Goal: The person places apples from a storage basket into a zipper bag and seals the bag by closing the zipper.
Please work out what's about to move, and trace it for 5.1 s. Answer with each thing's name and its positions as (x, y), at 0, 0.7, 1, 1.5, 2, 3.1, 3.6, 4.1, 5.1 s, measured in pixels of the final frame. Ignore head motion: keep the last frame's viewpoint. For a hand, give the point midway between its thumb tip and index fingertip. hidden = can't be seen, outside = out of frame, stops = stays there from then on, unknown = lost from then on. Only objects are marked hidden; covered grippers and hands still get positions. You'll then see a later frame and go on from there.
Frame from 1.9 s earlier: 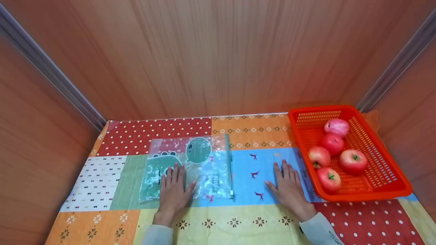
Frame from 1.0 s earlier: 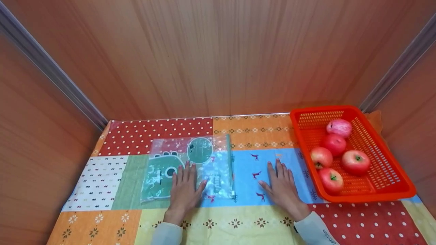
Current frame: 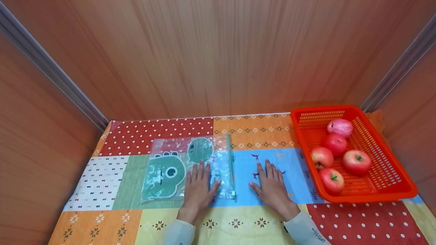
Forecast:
left hand: (211, 173) (219, 172) (222, 172) (226, 174) (227, 174) (225, 174) (226, 175) (228, 175) (229, 171)
right hand: (251, 174) (245, 175) (243, 176) (240, 176) (239, 176) (236, 174) stops

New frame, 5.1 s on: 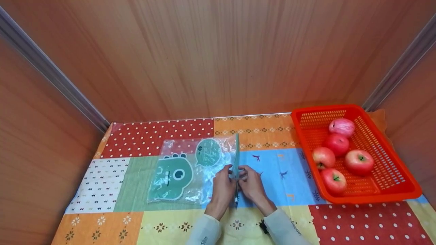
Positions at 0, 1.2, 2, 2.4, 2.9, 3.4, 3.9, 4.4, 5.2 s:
left hand: (230, 172) (222, 164) (226, 163) stops
right hand: (235, 174) (238, 173) (244, 164) (250, 161) (263, 162) (275, 162) (291, 161) (311, 162) (327, 175)

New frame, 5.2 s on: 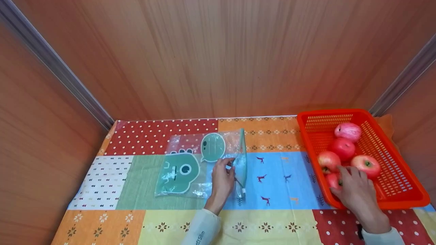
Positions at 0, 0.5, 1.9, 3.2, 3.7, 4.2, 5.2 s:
red apple with green stem: (337, 182) (337, 183) (337, 183) (333, 165) (317, 160) (292, 163) (273, 168)
right hand: (332, 179) (334, 184) (335, 182) (329, 165) (315, 160) (289, 164) (269, 171)

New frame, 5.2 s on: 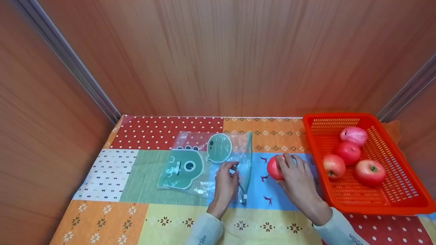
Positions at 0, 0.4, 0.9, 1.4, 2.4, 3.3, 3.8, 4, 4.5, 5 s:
red apple with green stem: (279, 168) (272, 169) (265, 169) (258, 168) (251, 167) (247, 166) (243, 165) stops
right hand: (274, 171) (267, 171) (260, 172) (254, 171) (246, 168) (241, 167) (239, 166) (239, 166) (242, 166) (251, 167)

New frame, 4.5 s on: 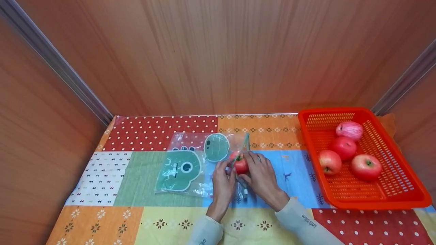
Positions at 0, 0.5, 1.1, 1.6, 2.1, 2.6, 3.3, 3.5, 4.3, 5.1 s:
red and yellow apple: (330, 162) (330, 162) (330, 162) (330, 162) (330, 162) (330, 162) (329, 161) (328, 161) (327, 156) (325, 152)
right hand: (238, 165) (247, 166) (267, 161) (292, 156) (316, 156) (327, 159) (328, 166) (327, 168) (322, 160) (318, 152)

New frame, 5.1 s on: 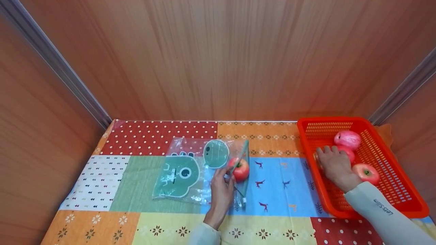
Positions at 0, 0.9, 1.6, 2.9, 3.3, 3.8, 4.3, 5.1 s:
red and yellow apple: (324, 161) (329, 161) (332, 150) (290, 159) (277, 167) (270, 173) (266, 177) (263, 177)
right hand: (316, 161) (324, 164) (329, 153) (287, 162) (275, 169) (266, 175) (261, 177) (258, 176)

